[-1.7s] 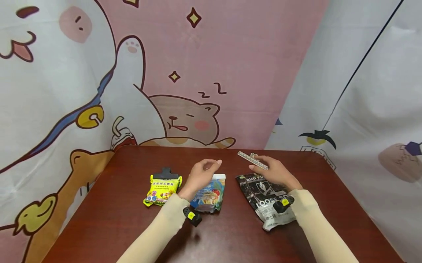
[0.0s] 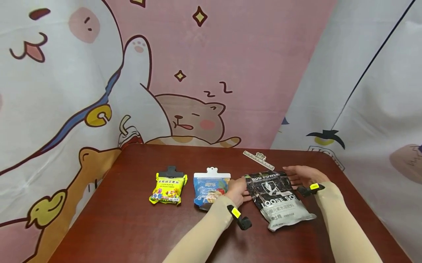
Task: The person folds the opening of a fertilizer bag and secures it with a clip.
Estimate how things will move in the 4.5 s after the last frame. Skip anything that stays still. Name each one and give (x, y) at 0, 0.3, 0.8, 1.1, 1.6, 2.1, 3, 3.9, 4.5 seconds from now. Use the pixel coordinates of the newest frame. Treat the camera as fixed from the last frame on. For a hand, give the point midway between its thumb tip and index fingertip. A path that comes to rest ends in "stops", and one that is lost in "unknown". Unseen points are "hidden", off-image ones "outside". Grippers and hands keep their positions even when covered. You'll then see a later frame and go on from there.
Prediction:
black and gray fertilizer bag: (278, 199) (278, 199) (278, 198) (279, 198) (277, 195) (275, 189) (277, 183) stops
left hand: (246, 179) (249, 180) (253, 180) (254, 177) (256, 172) (257, 166) (261, 167) (260, 159) (263, 166)
right hand: (290, 171) (288, 175) (289, 174) (291, 172) (296, 168) (302, 165) (312, 169) (316, 162) (308, 170)

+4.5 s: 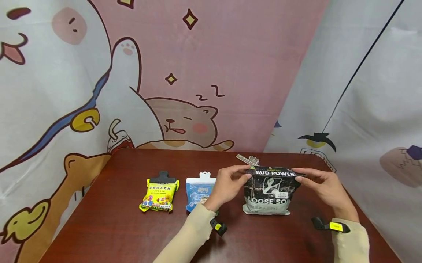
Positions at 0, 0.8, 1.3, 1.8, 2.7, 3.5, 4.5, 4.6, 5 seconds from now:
left hand: (256, 171) (256, 176) (261, 175) (278, 178) (280, 179) (277, 180) (273, 181) stops
right hand: (300, 174) (300, 178) (296, 179) (284, 179) (283, 182) (287, 181) stops

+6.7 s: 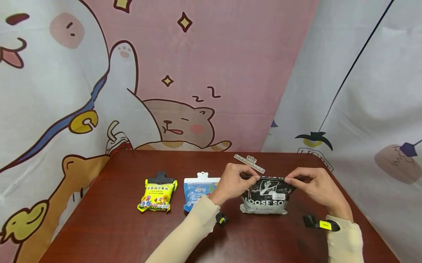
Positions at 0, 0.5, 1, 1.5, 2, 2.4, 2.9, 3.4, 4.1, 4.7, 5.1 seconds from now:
left hand: (263, 178) (263, 178) (261, 178) (260, 177) (258, 177) (256, 177) (255, 177) (255, 177) (253, 171) (252, 162) (252, 162)
right hand: (291, 180) (291, 180) (294, 180) (294, 180) (296, 180) (297, 179) (299, 180) stops

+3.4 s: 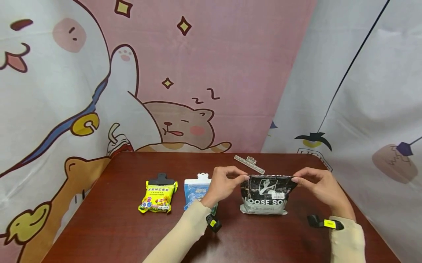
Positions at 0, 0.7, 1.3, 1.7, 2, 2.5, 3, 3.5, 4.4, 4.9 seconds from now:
left hand: (254, 177) (253, 171) (252, 162) (252, 163) (253, 162) (256, 163) (261, 164) (257, 163) (255, 162) (255, 160)

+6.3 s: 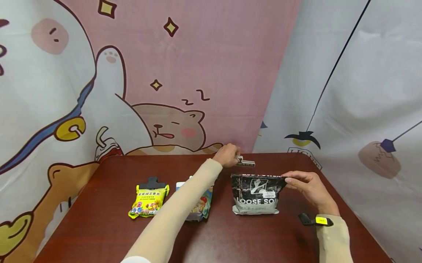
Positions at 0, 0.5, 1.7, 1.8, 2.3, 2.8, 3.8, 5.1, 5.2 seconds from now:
patterned beige bag clip: (243, 162) (237, 156) (237, 156) (237, 156) (241, 159) (250, 164) (264, 171) (268, 173) (268, 173)
left hand: (242, 158) (236, 154) (236, 154) (236, 154) (238, 156) (245, 161) (262, 168) (266, 171) (265, 171)

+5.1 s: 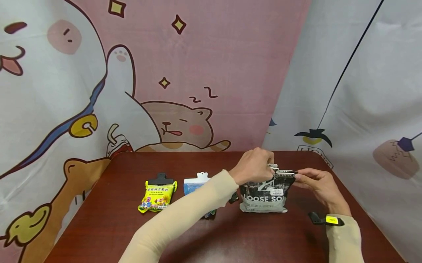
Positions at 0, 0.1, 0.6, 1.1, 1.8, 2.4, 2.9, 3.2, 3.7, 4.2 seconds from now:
patterned beige bag clip: (276, 172) (276, 172) (274, 170) (269, 169) (268, 170) (266, 167) (262, 165) (258, 166) (254, 170) (253, 174)
left hand: (274, 170) (273, 170) (278, 170) (264, 167) (253, 172) (251, 168) (248, 167) (245, 168) (242, 174) (239, 177)
right hand: (301, 176) (300, 176) (298, 175) (297, 175) (296, 175) (294, 169) (289, 168) (284, 169) (279, 174) (277, 178)

